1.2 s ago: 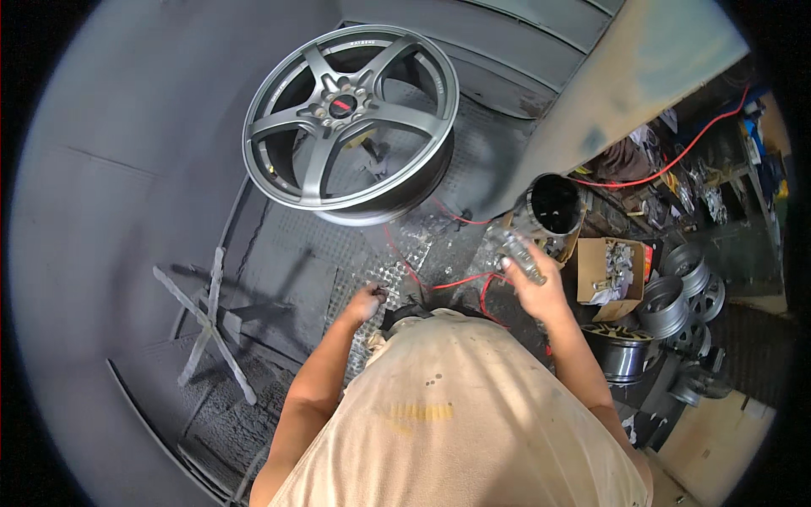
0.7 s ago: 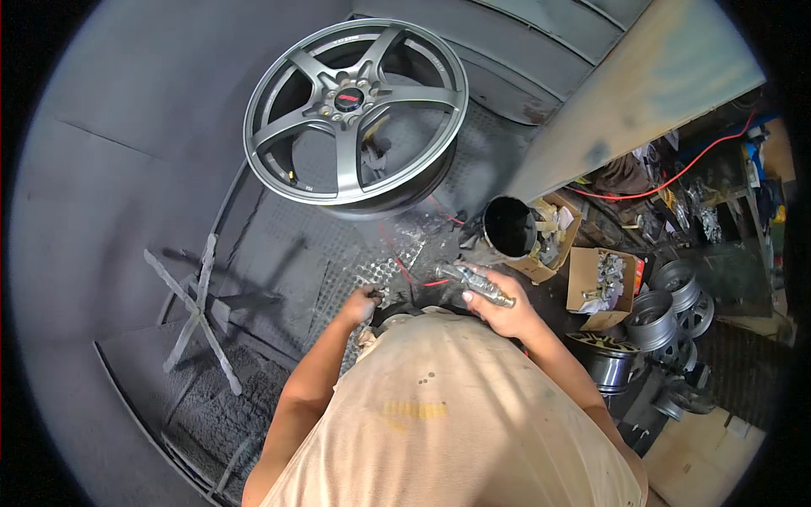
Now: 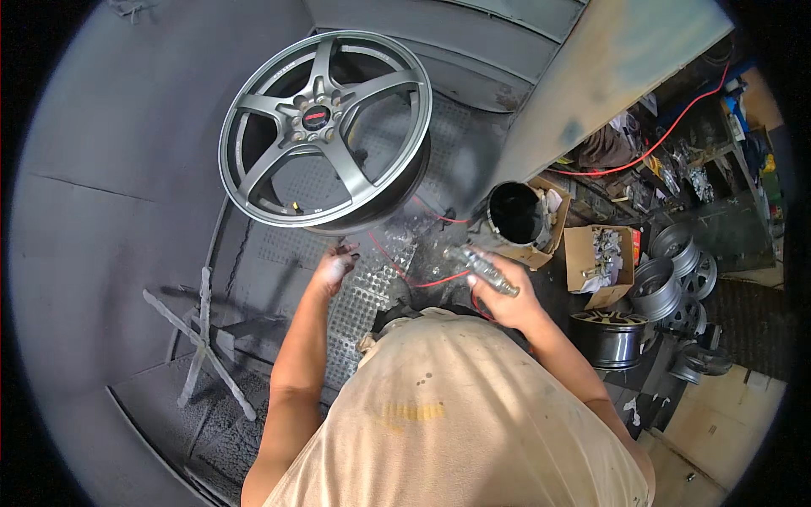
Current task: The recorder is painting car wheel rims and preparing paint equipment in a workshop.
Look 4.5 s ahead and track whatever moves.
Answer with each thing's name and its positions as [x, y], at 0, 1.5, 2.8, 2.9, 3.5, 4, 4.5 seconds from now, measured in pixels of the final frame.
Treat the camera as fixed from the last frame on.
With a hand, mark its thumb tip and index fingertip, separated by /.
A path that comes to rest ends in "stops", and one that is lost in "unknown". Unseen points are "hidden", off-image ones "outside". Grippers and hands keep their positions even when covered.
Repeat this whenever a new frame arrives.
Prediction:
metal paint spray gun with cup: [492, 247] [513, 173] [465, 247] [485, 234] [457, 255] [520, 217] [496, 236]
left hand: [352, 260]/[350, 238] [341, 282]/[342, 273] [418, 289]/[427, 266] [416, 297]/[418, 277] [377, 307]/[376, 295] [359, 249]/[359, 233] [432, 302]/[436, 285]
right hand: [472, 281]/[468, 254] [494, 198]/[500, 180] [455, 284]/[447, 259] [468, 266]/[466, 241] [451, 287]/[441, 265] [504, 242]/[508, 219] [479, 271]/[478, 248]

